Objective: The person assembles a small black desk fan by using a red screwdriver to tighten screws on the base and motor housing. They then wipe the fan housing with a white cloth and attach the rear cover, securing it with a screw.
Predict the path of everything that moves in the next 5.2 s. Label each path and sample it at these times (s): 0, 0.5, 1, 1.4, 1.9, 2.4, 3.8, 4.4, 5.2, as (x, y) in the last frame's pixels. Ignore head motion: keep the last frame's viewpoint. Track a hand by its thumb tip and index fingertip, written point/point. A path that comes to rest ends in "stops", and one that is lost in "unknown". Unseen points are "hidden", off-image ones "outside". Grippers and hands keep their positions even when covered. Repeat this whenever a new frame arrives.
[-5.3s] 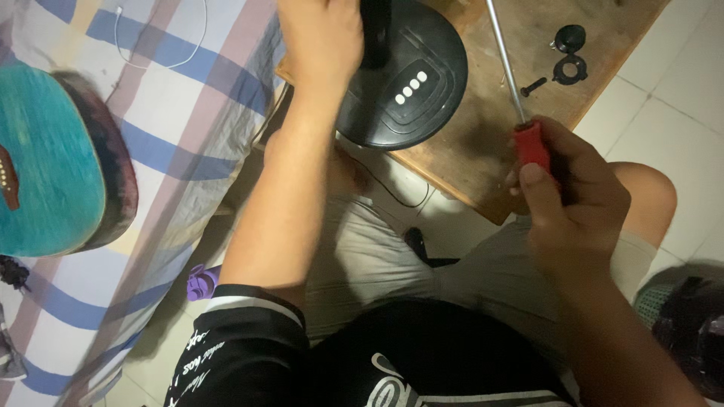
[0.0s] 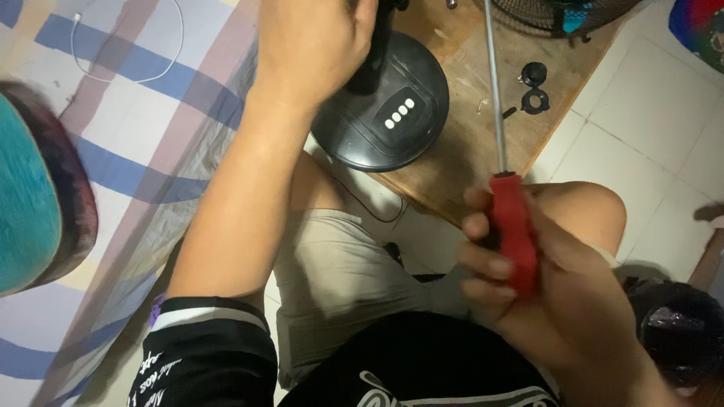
red-handled screwdriver: (505, 176) (503, 177) (497, 183) (469, 184) (459, 189) (450, 185) (467, 181) (476, 187) (590, 181)
right hand: (533, 190)/(479, 201) (531, 192)/(476, 203) (527, 196)/(473, 211) (494, 197)/(450, 217) (478, 194)/(440, 216) (470, 193)/(430, 211) (456, 224)/(451, 197) (494, 204)/(466, 203) (595, 209)/(607, 190)

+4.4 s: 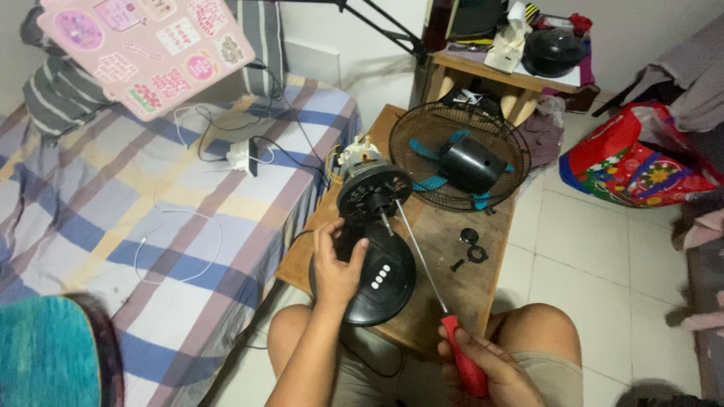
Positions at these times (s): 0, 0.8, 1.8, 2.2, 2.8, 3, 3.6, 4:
red-handled screwdriver: (448, 317) (531, 301) (521, 282) (525, 315) (511, 340) (504, 345) (498, 369) (487, 383)
small metal screw: hidden hidden (474, 240) (444, 247) (412, 263) (405, 268) (392, 271) (394, 277)
left hand: (365, 240)/(342, 221) (412, 311)/(407, 296) (410, 328)/(407, 313) (418, 281)/(428, 281) (405, 264)/(410, 259) (396, 268)/(403, 263) (389, 272)/(399, 267) (392, 278)/(402, 274)
right hand: (463, 328)/(445, 332) (544, 322)/(546, 306) (530, 297)/(532, 283) (538, 336)/(540, 316) (527, 367)/(527, 339) (524, 372)/(522, 344) (526, 394)/(517, 377) (511, 401)/(490, 396)

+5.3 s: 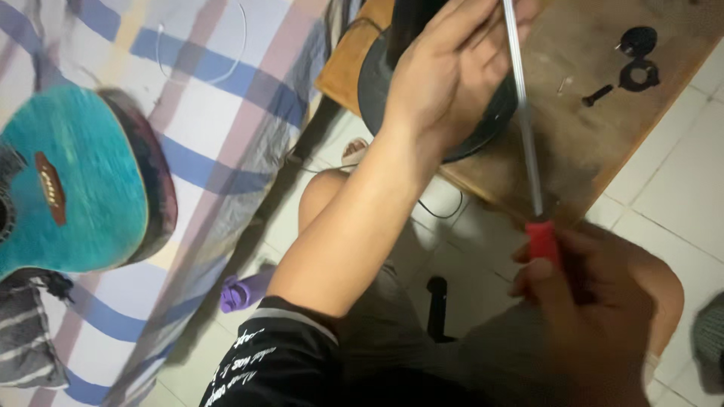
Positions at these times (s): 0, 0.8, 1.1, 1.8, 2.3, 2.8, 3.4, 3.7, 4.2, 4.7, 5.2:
red-handled screwdriver: (540, 223) (553, 185) (562, 178) (586, 167) (561, 146) (561, 145) (568, 147) (557, 154) (551, 155) (552, 145) (547, 149)
right hand: (540, 262)/(545, 236) (550, 225)/(564, 203) (563, 220)/(572, 199) (603, 224)/(587, 194) (549, 244)/(619, 198) (553, 245)/(607, 210) (563, 254)/(630, 211) (594, 243)/(569, 265) (553, 254)/(577, 258) (534, 249)/(615, 236) (571, 234)/(573, 252)

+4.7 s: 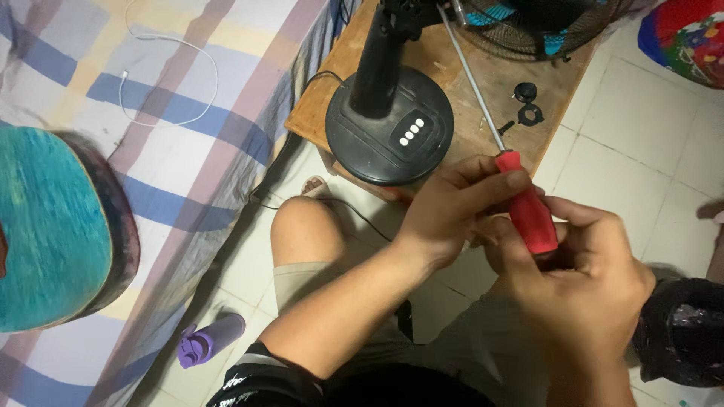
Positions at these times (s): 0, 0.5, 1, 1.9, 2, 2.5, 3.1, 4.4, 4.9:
red-handled screwdriver: (505, 154) (500, 159) (495, 205) (555, 163) (554, 164) (575, 175) (579, 260) (517, 283) (489, 281)
small metal screw: hidden hidden hidden (526, 102) (524, 101) (533, 91) (505, 135) hidden hidden
left hand: (512, 175)/(521, 183) (504, 174)/(530, 170) (494, 225)/(511, 214) (457, 248)/(461, 243) (458, 249)/(462, 243) (441, 199)/(444, 191) (491, 134)/(507, 134) (417, 177)/(419, 182) (413, 159)/(421, 157)
right hand: (504, 220)/(551, 208) (522, 215)/(523, 232) (522, 252)/(538, 239) (564, 184)/(575, 185) (563, 183)/(574, 185) (590, 207)/(600, 204) (607, 305)/(615, 297) (549, 329)/(570, 305) (519, 331)/(521, 303)

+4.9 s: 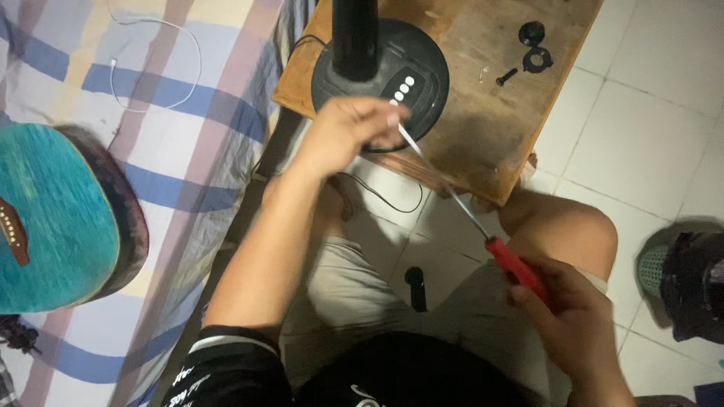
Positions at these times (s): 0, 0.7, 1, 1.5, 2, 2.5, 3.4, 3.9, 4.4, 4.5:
red-handled screwdriver: (491, 241) (447, 192) (432, 150) (434, 136) (437, 135) (434, 122) (404, 143) (395, 136) (397, 142) (400, 148)
left hand: (394, 117)/(405, 113) (370, 11)/outside outside outside outside outside (378, 23)/(397, 38) (364, 9)/(392, 24) outside outside
right hand: (522, 291)/(525, 262) (456, 248)/(461, 214) (446, 215)/(450, 193) (450, 202)/(452, 183) (451, 203)/(453, 175) (484, 182)/(451, 172) (445, 196)/(387, 203) (452, 190)/(383, 219) (432, 194)/(395, 214) (419, 194)/(407, 220)

